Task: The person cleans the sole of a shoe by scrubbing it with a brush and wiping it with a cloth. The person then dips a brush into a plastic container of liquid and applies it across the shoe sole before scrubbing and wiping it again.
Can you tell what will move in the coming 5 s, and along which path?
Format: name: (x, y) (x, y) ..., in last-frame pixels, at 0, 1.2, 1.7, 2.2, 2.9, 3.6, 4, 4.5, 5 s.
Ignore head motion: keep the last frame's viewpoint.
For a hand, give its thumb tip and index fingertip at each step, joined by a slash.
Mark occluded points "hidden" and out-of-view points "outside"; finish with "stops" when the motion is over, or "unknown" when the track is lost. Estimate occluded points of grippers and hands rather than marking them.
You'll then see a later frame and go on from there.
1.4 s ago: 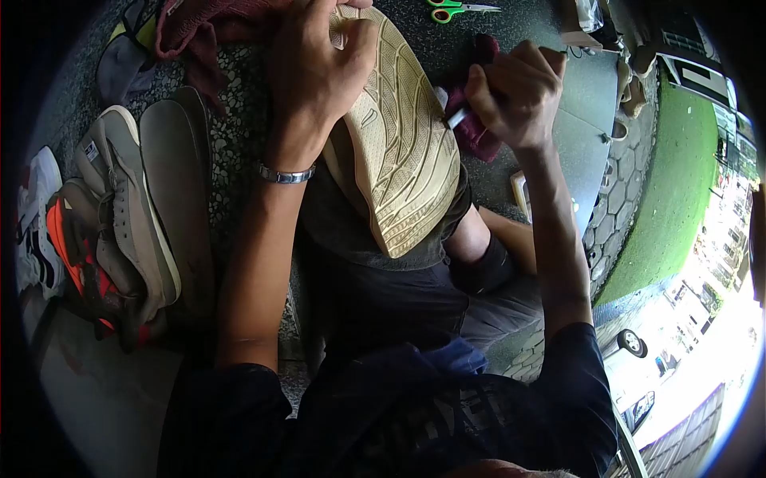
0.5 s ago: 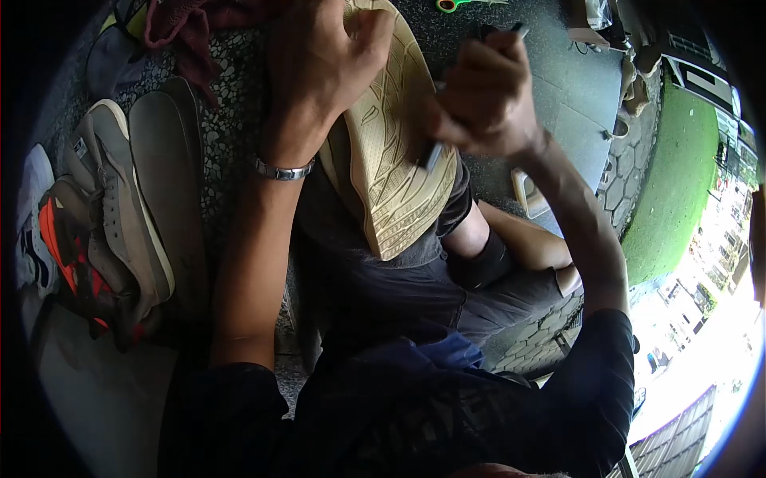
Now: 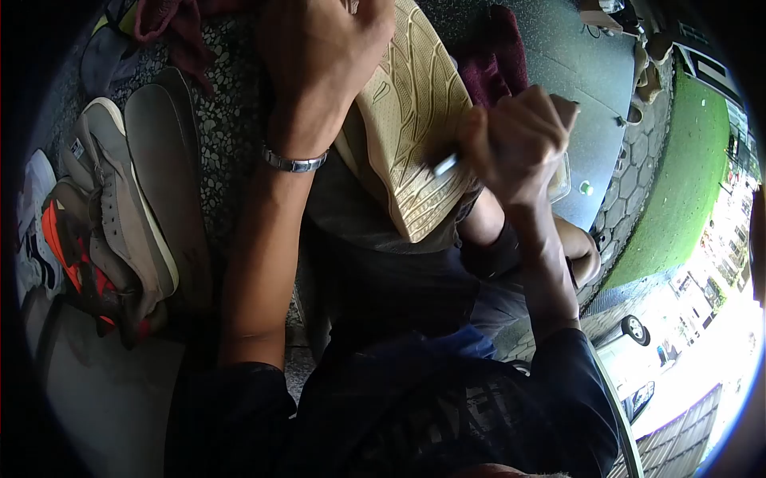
shoe with cream sole: (405, 114) (405, 127) (415, 124) (413, 112) (396, 94) (394, 91) (398, 107) (396, 119) (393, 116)
small black brush: (460, 158) (438, 169) (454, 160) (523, 36) (396, 153) (400, 122) (353, 224) (648, 163) (549, 160)
maroon towel: (493, 66) (493, 66) (493, 66) (493, 66) (439, 151) (412, 135) (420, 197) (553, 145) (490, 94)
right hand: (463, 110)/(486, 142) (455, 91)/(483, 112) (444, 112)/(468, 122) (488, 52)/(530, 40) (410, 211)/(426, 182) (416, 156)/(435, 149) (393, 245)/(407, 233) (625, 202)/(632, 157) (496, 174)/(496, 162)

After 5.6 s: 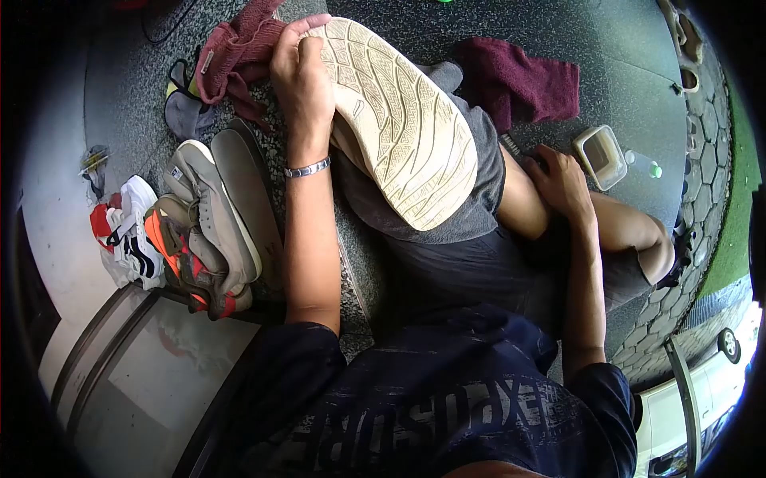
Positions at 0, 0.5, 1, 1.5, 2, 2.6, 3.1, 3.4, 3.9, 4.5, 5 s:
left hand: (310, 38)/(327, 18) (68, 239)/(128, 9) unknown

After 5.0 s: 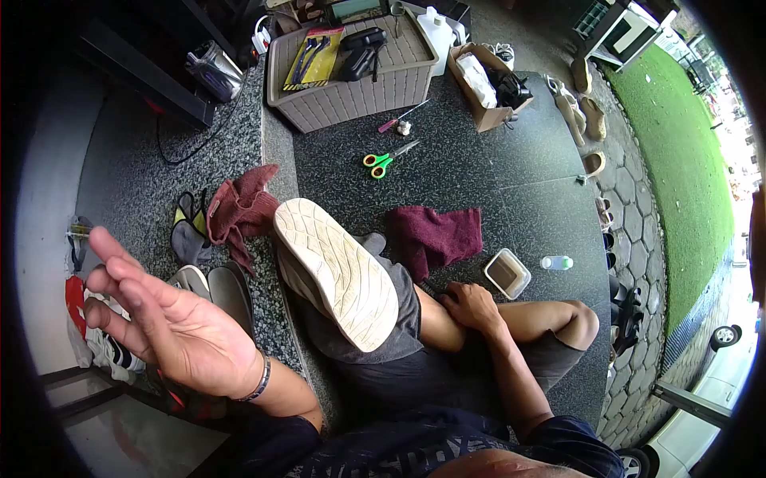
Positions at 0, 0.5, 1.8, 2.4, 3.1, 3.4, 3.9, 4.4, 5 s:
left hand: (115, 297)/(91, 261) (187, 470)/(108, 314) outside outside outside outside/(186, 378) (203, 238)/(196, 208) (238, 399)/(296, 334) outside

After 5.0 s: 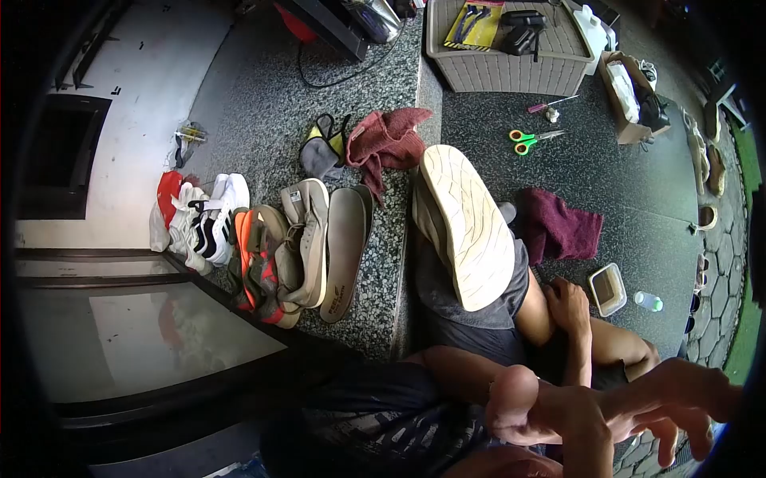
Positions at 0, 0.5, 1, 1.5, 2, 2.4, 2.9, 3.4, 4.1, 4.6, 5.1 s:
left hand: outside outside (577, 464)/(659, 466) (528, 388)/(565, 307) (436, 266)/(456, 236) (399, 205)/(425, 184) (374, 156)/(390, 133) (359, 164)/(373, 144) (346, 161)/(368, 148) (387, 146)/(390, 128) (351, 152)/(385, 157)

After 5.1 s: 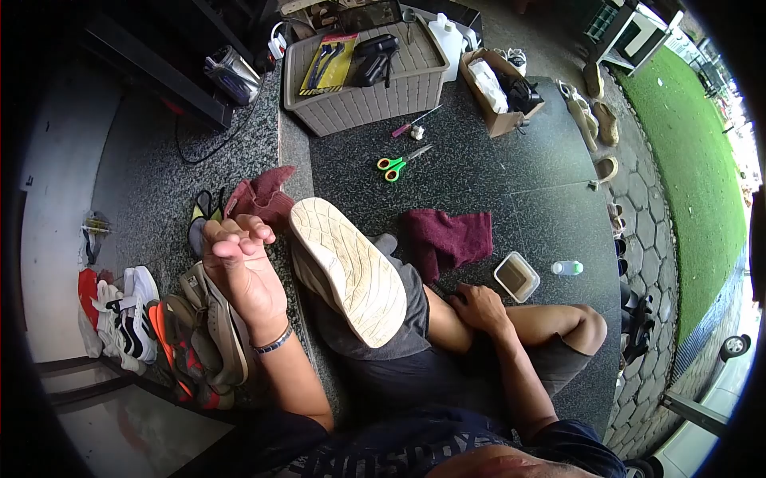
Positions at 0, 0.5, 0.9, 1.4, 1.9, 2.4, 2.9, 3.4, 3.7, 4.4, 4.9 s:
small black brush: (448, 295) (446, 293) (446, 293) (449, 288) (452, 282) (455, 275) (531, 269) (525, 279) (525, 275) (537, 291) (550, 270)
left hand: (204, 246)/(235, 241) (207, 236)/(210, 209) (200, 247)/(220, 239) (208, 221)/(209, 199) (211, 228)/(208, 217) (316, 215)/(292, 203) (300, 228)/(288, 210) stops
right hand: (452, 299)/(460, 293) (452, 299)/(458, 293) (452, 299)/(459, 293) (454, 302)/(464, 302) (452, 300)/(459, 295) (459, 285)/(467, 284) (532, 282)/(535, 274) (538, 289)/(539, 279) (538, 285)/(539, 277) (554, 302)/(553, 295) (565, 283)/(567, 283)

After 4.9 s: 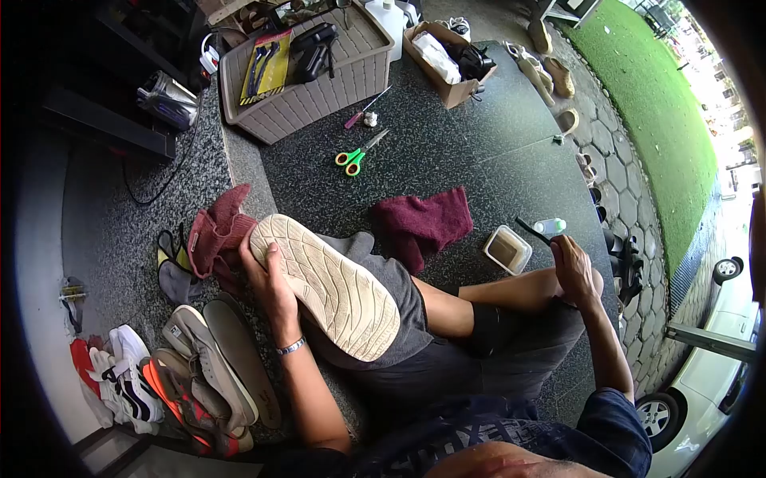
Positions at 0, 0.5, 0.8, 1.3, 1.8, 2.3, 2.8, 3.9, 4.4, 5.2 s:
small black brush: (537, 234) (508, 216) (491, 212) (503, 243) (503, 243) (509, 245) (513, 245) (513, 241) (503, 247) (509, 246)
small plastic container: (507, 250) (494, 245) (481, 236) stops
right hand: (556, 245)/(557, 244) (523, 229)/(521, 234) (508, 222)/(510, 223) (521, 251)/(524, 246) (523, 250)/(524, 246) (533, 247)/(532, 248) (525, 256)/(532, 257) (519, 253)/(527, 250) (520, 249)/(529, 253) (523, 242)/(529, 249)

